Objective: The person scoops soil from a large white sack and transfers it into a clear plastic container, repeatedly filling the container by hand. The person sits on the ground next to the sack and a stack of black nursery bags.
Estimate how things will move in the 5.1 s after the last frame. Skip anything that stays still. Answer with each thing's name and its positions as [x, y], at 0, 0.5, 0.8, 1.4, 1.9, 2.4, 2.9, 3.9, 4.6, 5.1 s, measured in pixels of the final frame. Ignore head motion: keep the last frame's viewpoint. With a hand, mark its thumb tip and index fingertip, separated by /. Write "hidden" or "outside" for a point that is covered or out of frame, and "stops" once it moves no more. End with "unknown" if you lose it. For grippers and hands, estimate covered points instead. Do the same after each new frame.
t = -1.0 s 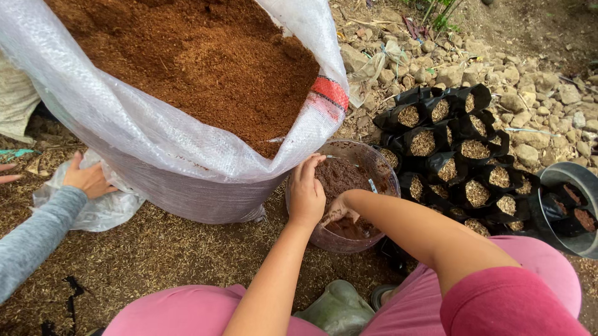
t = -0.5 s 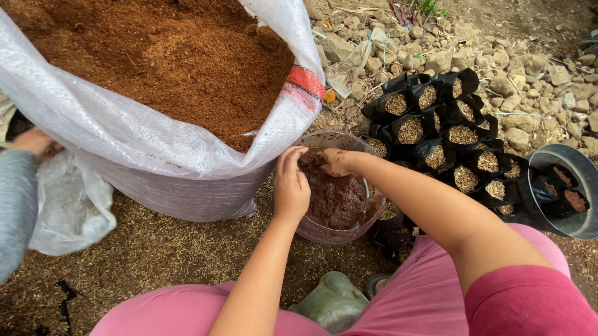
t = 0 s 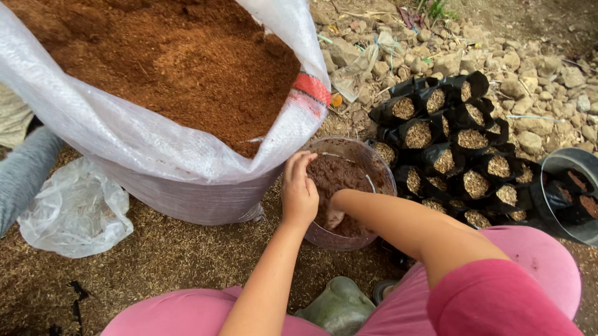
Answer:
left hand: [304, 176]/[311, 154] [304, 173]/[309, 151] [307, 173]/[312, 152] [305, 175]/[310, 153] [303, 174]/[310, 152] [304, 172]/[311, 151] [299, 66]/[288, 50] [148, 56]/[128, 54] [146, 49]/[112, 41] [107, 61]/[92, 59]
right hand: [329, 227]/[324, 222] [313, 189]/[310, 181] [314, 198]/[312, 190] [333, 191]/[334, 183] [335, 214]/[322, 205] [347, 200]/[326, 193] [357, 156]/[342, 159] [205, 58]/[210, 29] [174, 71]/[144, 33] [129, 80]/[105, 8]

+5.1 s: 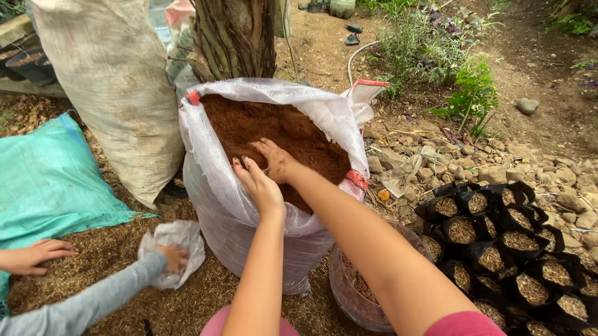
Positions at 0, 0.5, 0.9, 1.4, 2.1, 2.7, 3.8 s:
handful of brown soil: [255, 161] [337, 150] [393, 240] [385, 254] [387, 256] [391, 263] [390, 265]
left hand: [246, 158]/[234, 156] [319, 159]/[306, 147] [396, 223]/[376, 216] [377, 235]/[365, 234] [374, 236]/[359, 231] [374, 235]/[367, 239] [376, 250]/[368, 241]
right hand: [247, 169]/[247, 131] [352, 143]/[336, 135] [399, 237]/[394, 224] [388, 251]/[383, 231] [394, 254]/[384, 237] [398, 250]/[384, 240] [402, 248]/[392, 236]

